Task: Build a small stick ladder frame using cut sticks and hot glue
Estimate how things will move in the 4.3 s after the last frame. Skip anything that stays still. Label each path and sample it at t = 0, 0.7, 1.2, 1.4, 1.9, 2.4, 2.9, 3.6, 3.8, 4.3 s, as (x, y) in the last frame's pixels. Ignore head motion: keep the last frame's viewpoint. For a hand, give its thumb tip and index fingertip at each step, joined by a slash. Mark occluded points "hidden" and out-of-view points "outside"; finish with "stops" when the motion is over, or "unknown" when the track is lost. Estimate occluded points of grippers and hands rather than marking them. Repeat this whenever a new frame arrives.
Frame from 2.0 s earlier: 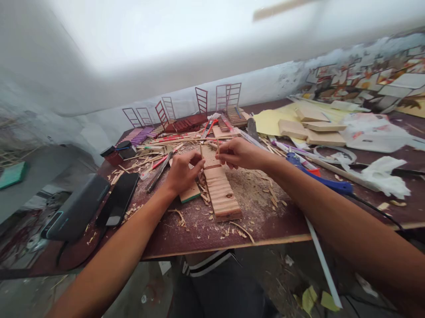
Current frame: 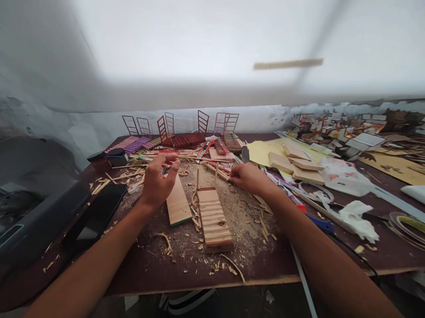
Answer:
short wooden stick: (198, 178) (198, 178) (198, 178) (198, 178) (198, 178) (209, 182) (205, 184) (199, 173) stops
thin wooden stick: hidden hidden (219, 149) (218, 149) (220, 150) (218, 151) (224, 171) stops
left hand: (178, 161)/(179, 158) (193, 173)/(200, 168) (195, 174)/(201, 163) (196, 175)/(202, 162) (198, 176)/(203, 162) (201, 184)/(204, 167) (194, 182)/(198, 179) (193, 178)/(193, 170) (192, 177)/(192, 178) (189, 176)/(192, 179)
right hand: (234, 178)/(233, 182) (234, 176)/(233, 181) (225, 158)/(225, 159) (226, 155)/(223, 152) (228, 154)/(221, 149) (226, 156)/(218, 153) (218, 174)/(214, 172) (216, 172)/(216, 176) stops

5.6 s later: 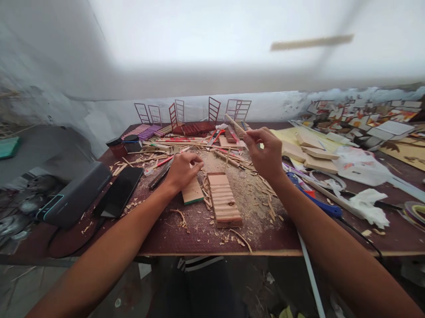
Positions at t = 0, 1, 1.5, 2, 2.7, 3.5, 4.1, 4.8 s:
blue hot glue gun: (313, 198) (296, 193) (300, 190) (280, 184) (250, 174) (245, 173) (242, 174) (248, 176)
short wooden stick: hidden (223, 172) (208, 162) (202, 152) (200, 149) (201, 153) (203, 154) (205, 158)
left hand: (202, 165)/(203, 165) (212, 177)/(213, 181) (203, 166)/(204, 169) (200, 162)/(201, 165) (197, 159)/(198, 160) (198, 161)/(200, 163) (201, 163)/(202, 165) (206, 165)/(205, 168)
right hand: (245, 135)/(242, 137) (289, 204)/(288, 201) (303, 200)/(304, 193) unknown

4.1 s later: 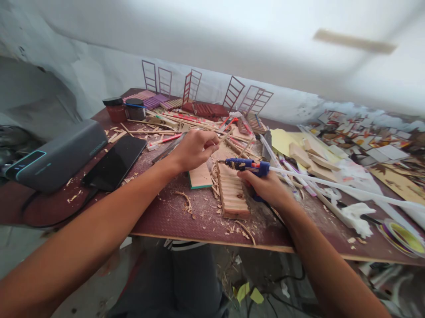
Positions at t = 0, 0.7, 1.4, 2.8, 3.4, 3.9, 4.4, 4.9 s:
short wooden stick: (222, 139) (224, 143) (226, 142) (226, 147) stops
left hand: (217, 148)/(217, 151) (223, 151)/(220, 155) (224, 151)/(223, 152) (223, 155)/(222, 159) (224, 155)/(221, 159) (222, 155)/(220, 159) (223, 156)/(220, 160) (221, 156)/(222, 157)

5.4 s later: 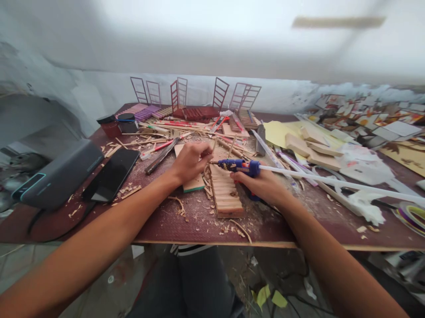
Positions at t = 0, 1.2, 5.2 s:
blue hot glue gun: (242, 168) (268, 179) (268, 179)
left hand: (211, 158)/(211, 160) (218, 152)/(216, 150) unknown
right hand: (231, 174)/(239, 182) (268, 163)/(268, 161) unknown

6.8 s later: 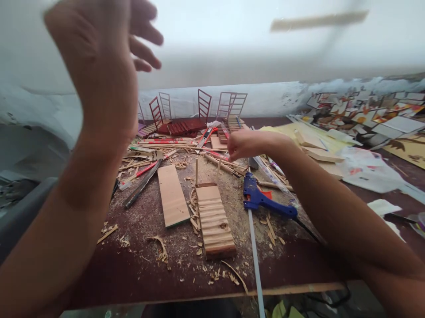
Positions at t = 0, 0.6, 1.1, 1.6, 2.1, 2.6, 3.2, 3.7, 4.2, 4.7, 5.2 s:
thin wooden stick: hidden hidden (240, 87) (215, 186) (211, 184) stops
right hand: (231, 159)/(236, 158) (232, 157)/(239, 158) (252, 108)/(255, 114) (228, 181)/(234, 187) (224, 182)/(228, 192) (222, 181)/(225, 191) stops

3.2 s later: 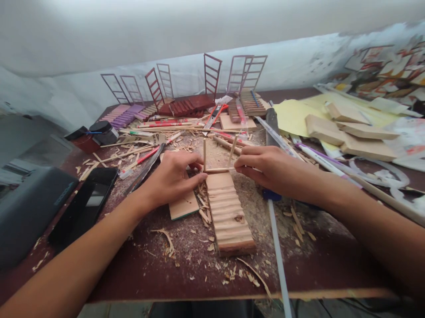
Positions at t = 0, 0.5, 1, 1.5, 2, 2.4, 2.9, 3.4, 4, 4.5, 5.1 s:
gray-beige pen: hidden hidden hidden hidden hidden hidden hidden hidden (256, 104) (263, 136) (250, 151)
left hand: (204, 175)/(203, 174) (207, 176)/(205, 175) (201, 172)/(194, 176) (228, 203)/(228, 181) (229, 203)/(228, 182) (228, 203)/(227, 183) (228, 203)/(225, 187) (229, 204)/(223, 191) stops
right hand: (238, 168)/(239, 178) (238, 168)/(240, 178) (236, 169)/(239, 179) (237, 170)/(238, 178) (238, 169)/(239, 179) (238, 168)/(238, 179) (243, 156)/(245, 163) (236, 149)/(242, 153) (252, 115)/(259, 119) (244, 156)/(255, 152) (233, 165)/(245, 165)

